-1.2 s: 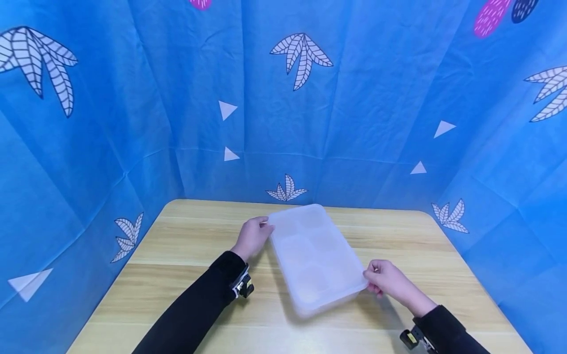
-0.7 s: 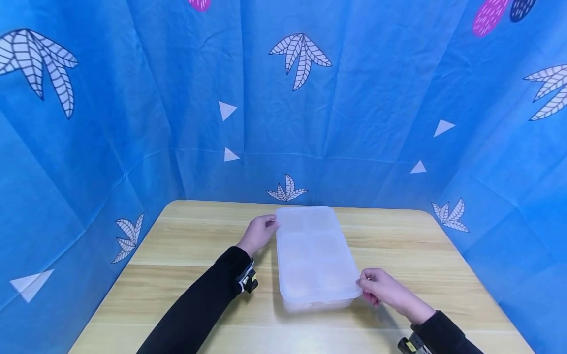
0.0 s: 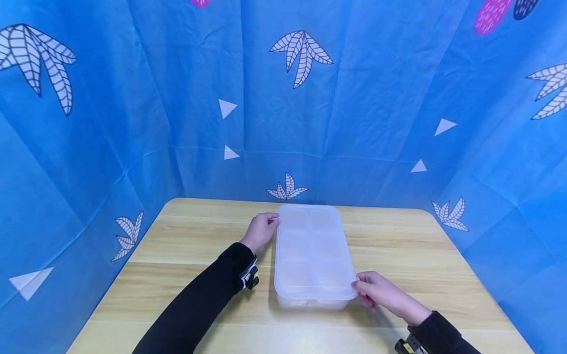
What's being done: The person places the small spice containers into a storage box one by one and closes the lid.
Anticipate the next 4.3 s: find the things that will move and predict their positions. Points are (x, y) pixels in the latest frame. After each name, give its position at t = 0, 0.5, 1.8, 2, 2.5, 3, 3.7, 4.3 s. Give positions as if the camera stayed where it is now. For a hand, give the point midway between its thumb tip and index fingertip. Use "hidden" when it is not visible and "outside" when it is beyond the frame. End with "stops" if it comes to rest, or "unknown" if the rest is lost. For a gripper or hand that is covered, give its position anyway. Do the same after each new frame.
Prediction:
left hand: (274, 218) (271, 229) (274, 237) (274, 237) (271, 244) (274, 279) (273, 280) (254, 257)
right hand: (351, 292) (341, 255) (338, 234) (338, 233) (339, 234) (333, 210) (329, 208) (348, 226)

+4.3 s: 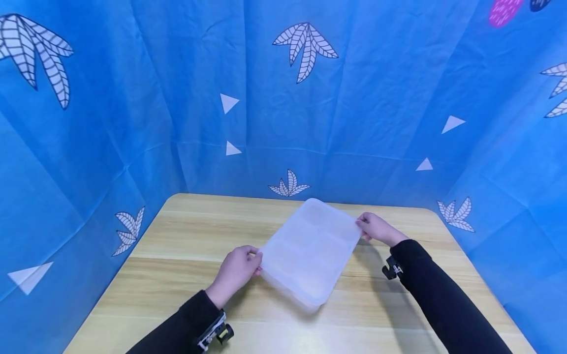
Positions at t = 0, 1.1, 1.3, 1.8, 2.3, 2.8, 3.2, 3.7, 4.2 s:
left hand: (255, 255) (258, 225) (259, 223) (262, 216) (262, 216) (258, 217) (256, 235) stops
right hand: (350, 225) (365, 258) (366, 262) (364, 269) (364, 269) (365, 263) (359, 247) (360, 251) (357, 246)

